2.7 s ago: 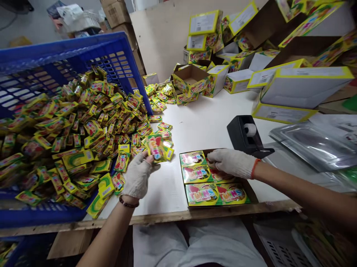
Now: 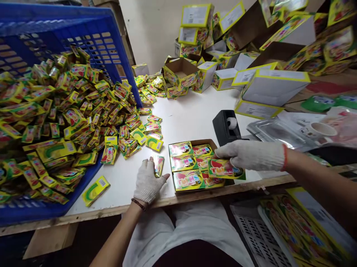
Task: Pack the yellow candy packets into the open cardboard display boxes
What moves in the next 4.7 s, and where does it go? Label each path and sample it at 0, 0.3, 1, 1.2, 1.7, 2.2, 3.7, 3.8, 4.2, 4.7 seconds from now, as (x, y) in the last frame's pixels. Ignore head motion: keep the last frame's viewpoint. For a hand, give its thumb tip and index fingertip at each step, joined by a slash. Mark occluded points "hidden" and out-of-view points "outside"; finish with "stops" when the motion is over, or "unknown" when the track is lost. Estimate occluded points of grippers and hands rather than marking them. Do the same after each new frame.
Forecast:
yellow candy packets with fruit print: (225, 168) (215, 178) (215, 178) (211, 178) stops
small stack of yellow candy packets: (158, 165) (154, 163) (178, 159) (181, 160) (183, 161) (198, 154) (200, 161) stops
yellow candy packet with green arc: (95, 191) (95, 191) (95, 191) (95, 191) (95, 191) (95, 191) (140, 164) (146, 163) (182, 159) (201, 143)
left hand: (164, 172)/(154, 158) (156, 169)/(149, 159) (182, 170)/(173, 152) (185, 172)/(176, 153) (187, 174)/(177, 155) (186, 168)/(193, 147) (141, 170)/(126, 158) unknown
right hand: (226, 162)/(216, 164) (216, 174)/(211, 173) (224, 170)/(213, 171) (219, 171)/(211, 173) (214, 178)/(212, 178) (201, 158)/(193, 147) (199, 160)/(194, 159) (201, 161)/(198, 161) (199, 160)/(185, 154) (208, 140)/(203, 138)

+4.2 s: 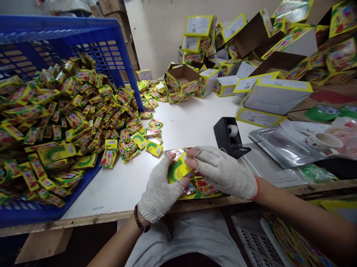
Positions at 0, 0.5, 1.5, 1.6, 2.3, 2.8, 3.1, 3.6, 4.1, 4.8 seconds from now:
open cardboard display box of candy: (195, 180) (195, 180) (195, 180) (195, 180) (195, 180) (195, 180) (195, 180) (192, 175) (182, 161) (183, 161)
yellow candy packet with green arc: (180, 168) (200, 151) (193, 156) (193, 156) hidden hidden hidden (198, 154) hidden hidden
yellow candy packet with green arc: (154, 148) (154, 148) (154, 148) (154, 148) (154, 148) (154, 148) (154, 148) (156, 150) (163, 144) (175, 173)
left hand: (187, 177)/(177, 155) (196, 169)/(185, 153) (196, 175)/(184, 156) (195, 174)/(184, 156) (194, 174)/(185, 157) (193, 176)/(185, 157) (193, 179)/(186, 159) (151, 155)/(157, 144) (162, 149)/(160, 149) (172, 172)/(173, 158)
right hand: (198, 168)/(183, 162) (208, 147)/(203, 146) (201, 160)/(196, 154) (201, 161)/(196, 154) (199, 163)/(196, 156) (199, 170)/(191, 154) (201, 166)/(192, 154) (216, 193)/(205, 157) (196, 173)/(195, 147) (196, 164)/(199, 174)

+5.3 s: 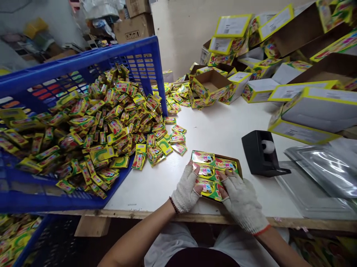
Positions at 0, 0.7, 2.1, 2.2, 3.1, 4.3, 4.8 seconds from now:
open cardboard display box of candy: (215, 177) (218, 187) stops
yellow candy packet with fruit print: hidden hidden (191, 156) (207, 162) (212, 168) hidden hidden
left hand: (198, 182)/(196, 165) (207, 187)/(213, 179) (183, 166)/(190, 156) (194, 175)/(207, 163) (207, 168)/(208, 159) (217, 182)/(216, 164) (220, 182)/(217, 165)
right hand: (221, 184)/(219, 176) (215, 176)/(213, 161) (217, 165)/(208, 162) (212, 162)/(205, 154) (211, 165)/(210, 159) unknown

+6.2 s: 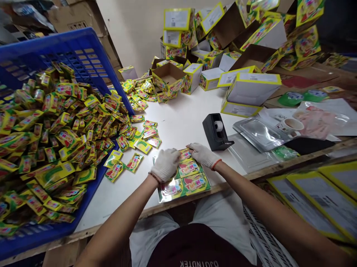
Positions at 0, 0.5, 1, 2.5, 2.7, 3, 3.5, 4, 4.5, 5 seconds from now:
open cardboard display box of candy: (180, 176) (180, 176) (180, 176) (180, 176) (180, 176) (180, 172) (181, 148) stops
clear plastic box lid: (180, 176) (179, 175) (179, 176) (179, 176) (179, 176) (179, 172) (180, 147) stops
left hand: (177, 159)/(178, 158) (202, 168)/(198, 151) (204, 169)/(198, 152) (197, 164)/(198, 152) (202, 172)/(206, 159) (184, 205)/(195, 187) (187, 168)/(193, 160) (190, 161)/(192, 159) (185, 166)/(189, 168) (180, 171)/(186, 172)
right hand: (189, 151)/(184, 148) (208, 186)/(201, 183) (227, 138)/(227, 143) (199, 168)/(204, 167) (194, 169)/(195, 169) (211, 161)/(213, 162) (225, 138)/(225, 142) (227, 148)/(231, 157) (224, 149)/(226, 156) (221, 154)/(224, 158)

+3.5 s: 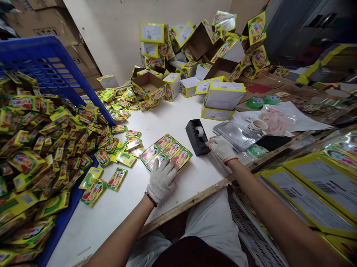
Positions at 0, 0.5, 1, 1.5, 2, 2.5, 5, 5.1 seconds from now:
left hand: (174, 177)/(178, 169) (176, 170)/(178, 168) (171, 175)/(175, 178) (165, 182)/(171, 183) (165, 186)/(173, 179) (172, 175)/(173, 176) (165, 180)/(169, 182) (165, 181)/(169, 182)
right hand: (206, 143)/(207, 147) (209, 152)/(213, 160) (206, 153)/(209, 160) (205, 158)/(208, 162) (173, 178)/(181, 185) (177, 176)/(179, 180) (204, 158)/(208, 165) (199, 163)/(203, 169)

